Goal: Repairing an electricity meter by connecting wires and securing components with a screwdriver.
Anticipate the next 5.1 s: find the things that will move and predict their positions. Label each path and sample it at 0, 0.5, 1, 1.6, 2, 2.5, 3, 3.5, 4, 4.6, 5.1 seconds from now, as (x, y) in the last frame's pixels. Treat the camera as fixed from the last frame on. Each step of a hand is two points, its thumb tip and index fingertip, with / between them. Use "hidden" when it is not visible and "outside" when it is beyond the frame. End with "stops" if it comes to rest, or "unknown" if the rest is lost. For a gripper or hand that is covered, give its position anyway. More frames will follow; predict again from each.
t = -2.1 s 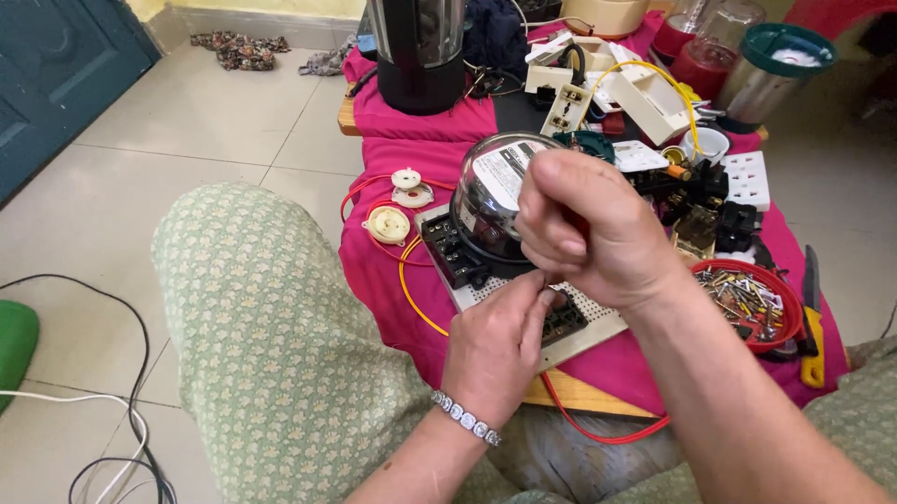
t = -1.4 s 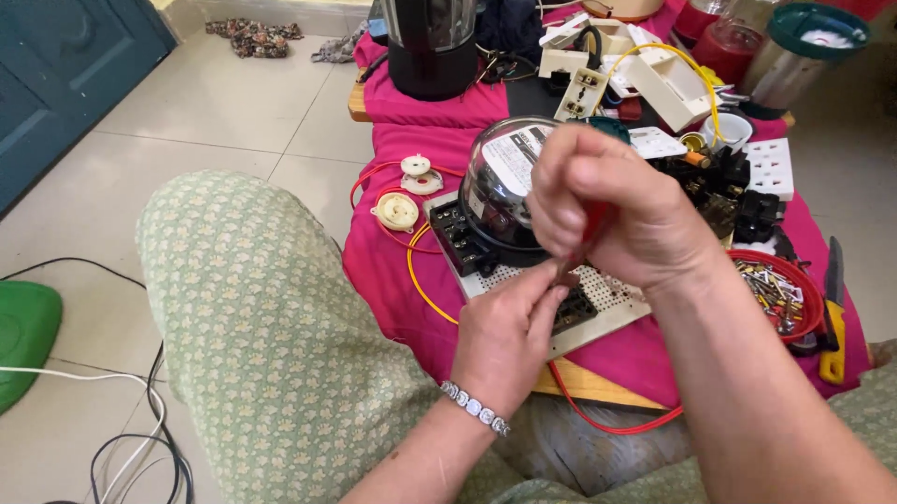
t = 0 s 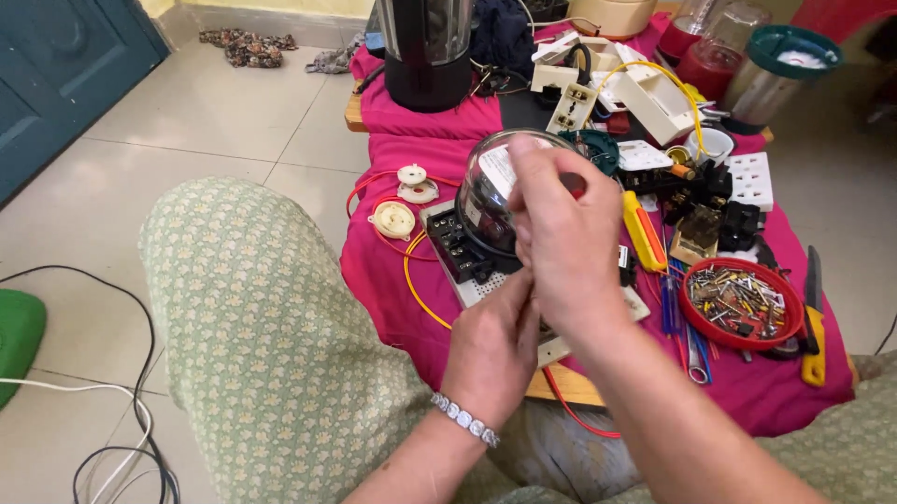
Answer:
red-handled screwdriver: (572, 186) (564, 183) (620, 272) (734, 267) (831, 228) (702, 281) (661, 289) (655, 293) (654, 303) stops
yellow three-outlet socket cover: (695, 235) (695, 235) (695, 235) (695, 235) (695, 235) (695, 235) (695, 235) (695, 235) (693, 232) (706, 222) (748, 216)
left hand: (534, 309)/(540, 282) (533, 309)/(536, 293) (494, 355)/(491, 334) (509, 351)/(495, 354) (505, 348)/(483, 342) (480, 321)/(455, 290) (527, 356)/(498, 308) (525, 354)/(501, 311) (530, 328)/(524, 299) (531, 327)/(532, 305) (530, 328)/(531, 309)
right hand: (529, 147)/(521, 196) (516, 154)/(519, 218) (716, 132)/(696, 186) (864, 148)/(822, 198) outside (722, 269)/(728, 264) (652, 304)/(657, 285) (655, 309)/(654, 289) (690, 249)/(696, 247) (716, 214)/(719, 222) (814, 209)/(793, 209)

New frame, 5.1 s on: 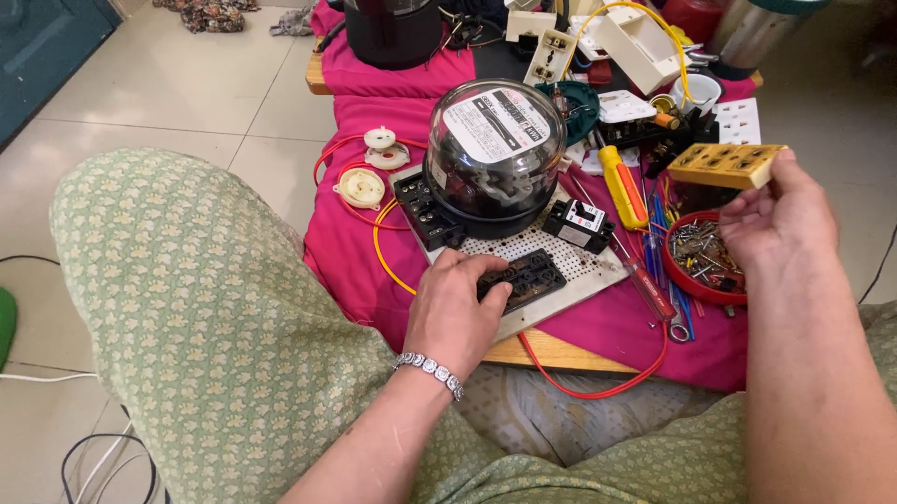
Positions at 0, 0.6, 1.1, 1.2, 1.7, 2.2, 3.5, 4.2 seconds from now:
yellow three-outlet socket cover: (726, 165) (553, 246) (518, 279) stops
left hand: (500, 291)/(502, 271) (497, 326)/(459, 222) (491, 319)/(477, 268) (491, 320)/(473, 264) (488, 324)/(467, 273) (486, 324)/(465, 273) (505, 322)/(472, 258) (496, 331)/(459, 269)
right hand: (793, 154)/(773, 156) (614, 214)/(589, 206) (552, 249)/(554, 249) (548, 249)/(549, 246) (549, 252)/(549, 253) (551, 253)/(550, 254) (545, 255)/(542, 241) (553, 249)/(550, 243)

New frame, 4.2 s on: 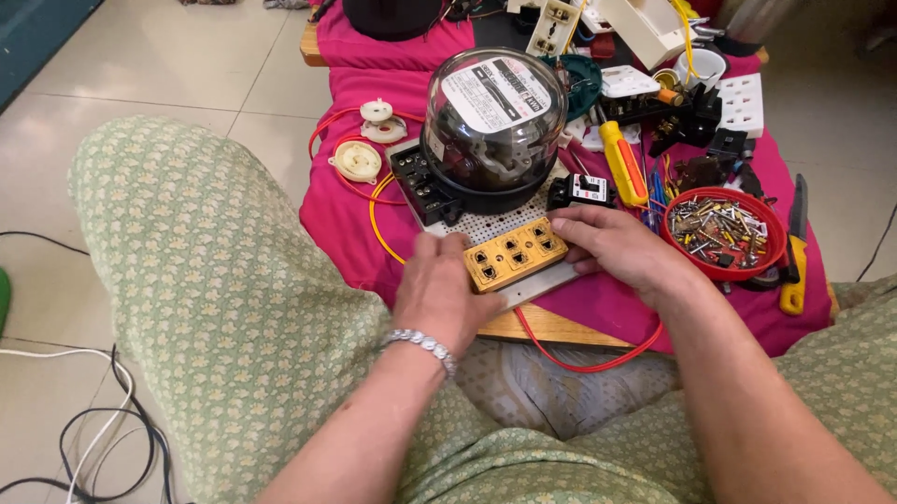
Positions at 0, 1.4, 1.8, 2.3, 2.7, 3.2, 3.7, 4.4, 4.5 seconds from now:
round red dish of screws: (723, 232) (723, 232) (723, 232) (723, 232) (723, 232) (725, 237) (684, 236) (671, 257) (665, 256)
left hand: (496, 305)/(461, 244) (484, 314)/(452, 239) (503, 298)/(480, 239) (493, 294)/(473, 248) stops
right hand: (555, 226)/(553, 220) (555, 235)/(553, 234) (555, 233)/(553, 233) (620, 233)/(617, 237) (768, 229)/(767, 223) (772, 244)/(780, 242) (729, 229)/(725, 219) (711, 242)/(709, 239) (702, 239)/(702, 235)

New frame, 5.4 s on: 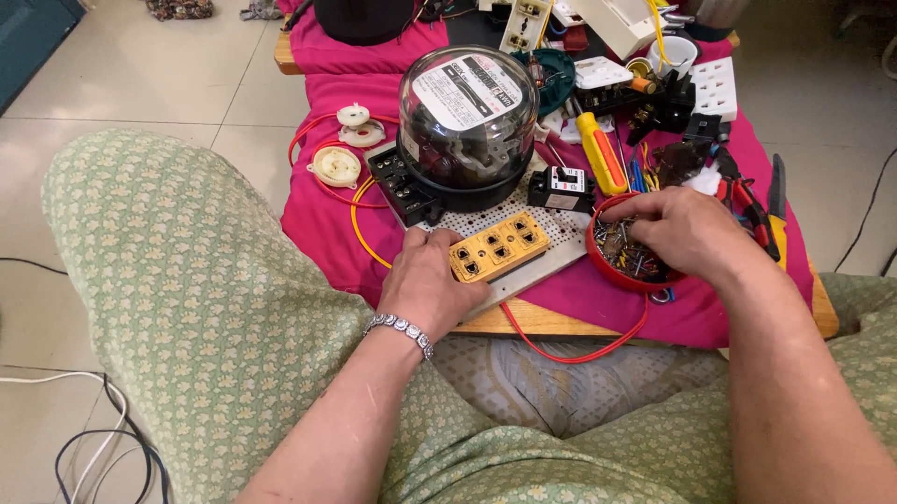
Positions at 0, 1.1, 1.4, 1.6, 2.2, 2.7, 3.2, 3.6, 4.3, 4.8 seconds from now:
right hand: (641, 233)/(612, 220) (663, 236)/(643, 228) (678, 232)/(663, 231) (693, 228)/(676, 230) (688, 226)/(674, 232) (678, 234)/(664, 228) (673, 237)/(655, 219) (670, 231)/(649, 215) (671, 223)/(648, 215) (643, 218)/(629, 209)

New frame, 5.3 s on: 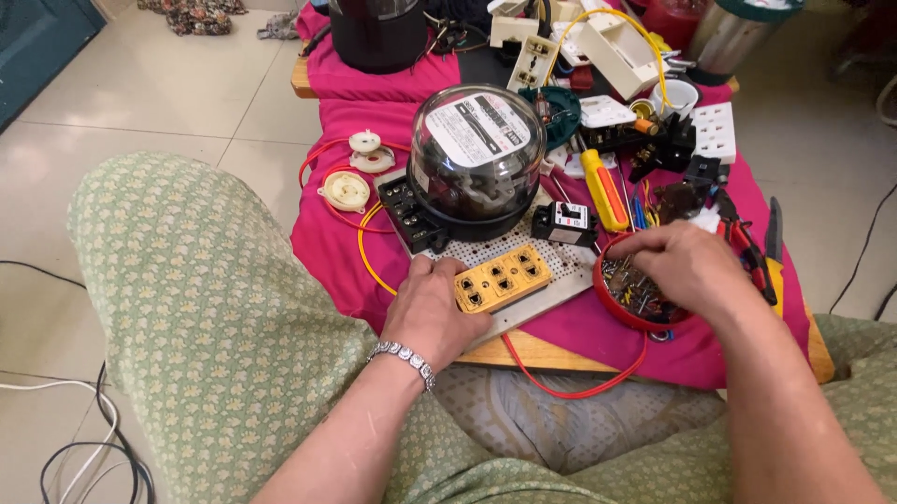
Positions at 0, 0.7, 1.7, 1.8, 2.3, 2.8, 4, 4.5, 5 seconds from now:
right hand: (643, 264)/(619, 256) (620, 248)/(629, 251) (640, 252)/(644, 250) (635, 262)/(629, 255) (613, 268)/(611, 261) (627, 257)/(629, 253) (641, 258)/(631, 252) (658, 268)/(634, 262) (710, 269)/(696, 265)

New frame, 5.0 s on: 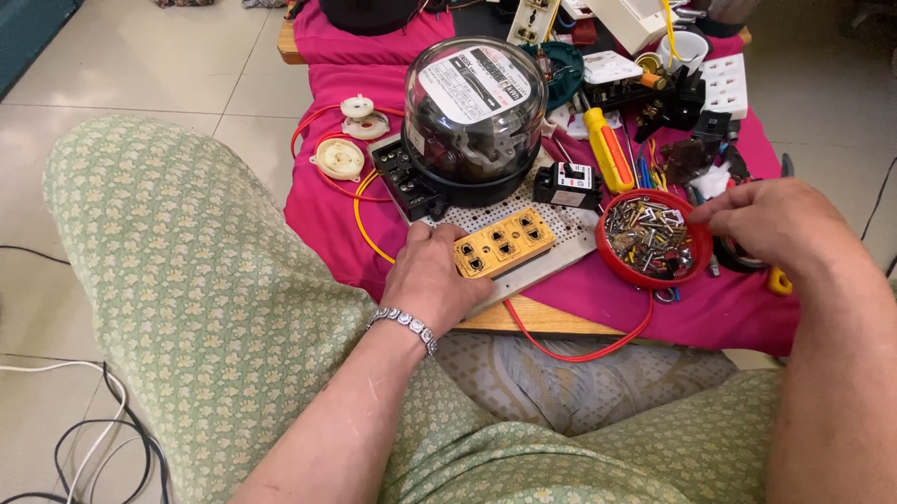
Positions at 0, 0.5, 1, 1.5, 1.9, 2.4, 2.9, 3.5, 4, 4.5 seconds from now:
right hand: (718, 229)/(703, 226) (706, 228)/(692, 230) (689, 232)/(666, 228) (680, 223)/(665, 214) (647, 231)/(632, 226) (691, 216)/(676, 214) (703, 216)/(691, 212) (715, 213)/(696, 208) (703, 246)/(679, 239) (703, 247)/(683, 242)

